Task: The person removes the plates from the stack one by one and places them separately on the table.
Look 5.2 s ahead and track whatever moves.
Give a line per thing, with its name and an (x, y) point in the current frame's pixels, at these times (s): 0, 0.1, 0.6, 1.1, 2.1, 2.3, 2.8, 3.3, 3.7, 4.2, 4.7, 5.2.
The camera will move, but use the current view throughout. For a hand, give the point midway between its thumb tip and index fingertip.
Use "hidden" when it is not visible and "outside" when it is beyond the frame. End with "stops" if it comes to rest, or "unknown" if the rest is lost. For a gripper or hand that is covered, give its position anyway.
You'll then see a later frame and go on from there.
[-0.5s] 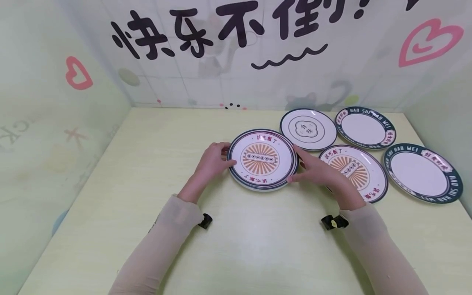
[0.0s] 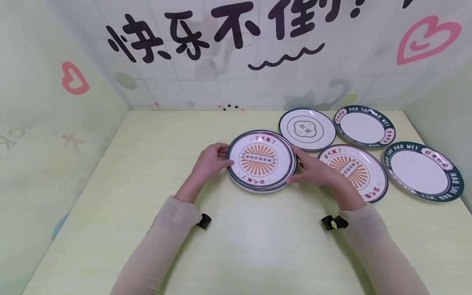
small white plate with orange sunburst: (259, 160) (259, 160) (256, 158) (253, 159) (245, 162) (245, 161) (240, 159) (233, 152) (226, 145) (222, 136) (217, 129) (212, 126)
left hand: (225, 154) (225, 153) (223, 153) (220, 153) (211, 156) (211, 156) (206, 155) (198, 152) (192, 146) (188, 139) (185, 133) (182, 133)

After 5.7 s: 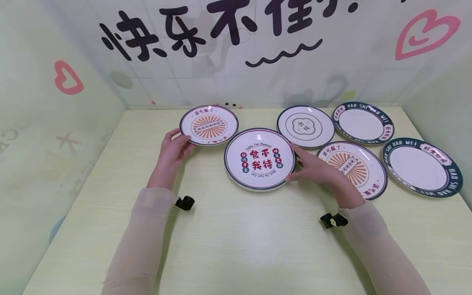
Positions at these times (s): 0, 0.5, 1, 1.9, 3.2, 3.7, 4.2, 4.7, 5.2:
left hand: (180, 132) (184, 132) (185, 132) (180, 134) (180, 138) (186, 139) (193, 142) (201, 144) (208, 147)

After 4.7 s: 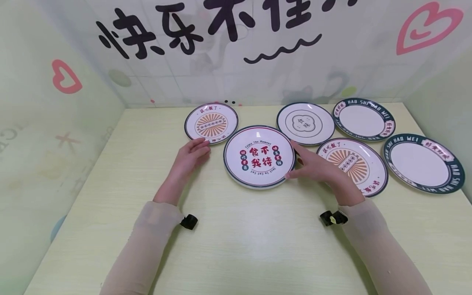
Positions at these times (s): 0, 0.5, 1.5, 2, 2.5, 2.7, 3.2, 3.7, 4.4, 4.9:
white plate with red Chinese characters: (260, 156) (260, 156) (259, 156) (260, 156) (257, 155) (255, 154) (249, 155) (242, 155) (234, 151) (227, 147)
left hand: (200, 143) (207, 145) (221, 151) (221, 152) (218, 152) (216, 152) (210, 149) (204, 149) (194, 147) (187, 145)

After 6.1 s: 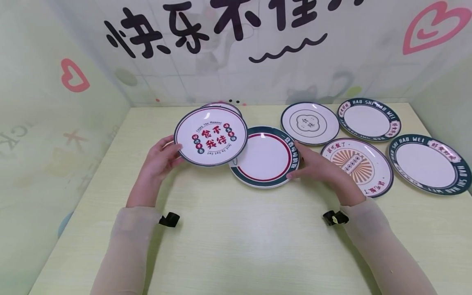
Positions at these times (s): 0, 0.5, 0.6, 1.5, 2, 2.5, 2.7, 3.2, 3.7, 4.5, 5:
white plate with red Chinese characters: (211, 137) (199, 128) (196, 127) (181, 121) (173, 122) (166, 123) (163, 124) stops
left hand: (174, 140) (165, 138) (163, 137) (152, 135) (147, 137) (142, 140) (141, 140) (139, 139) (138, 138) (137, 143) (136, 144)

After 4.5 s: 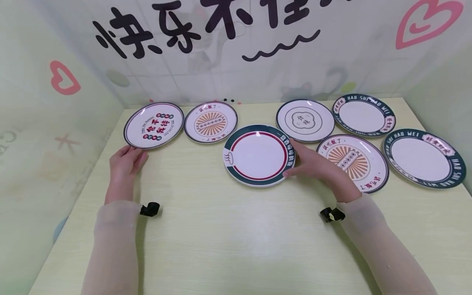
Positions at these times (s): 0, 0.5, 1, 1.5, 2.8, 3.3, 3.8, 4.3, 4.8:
left hand: (131, 146) (130, 146) (135, 147) (145, 148) (173, 151) (181, 150) (189, 149) (197, 149) (204, 150)

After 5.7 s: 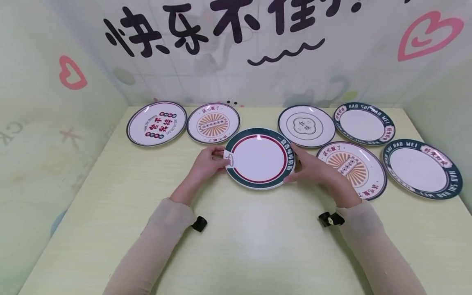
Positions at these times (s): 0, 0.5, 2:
green-rimmed plate with red ring: (259, 158) (248, 158) (172, 171)
left hand: (221, 155) (209, 149) (137, 167)

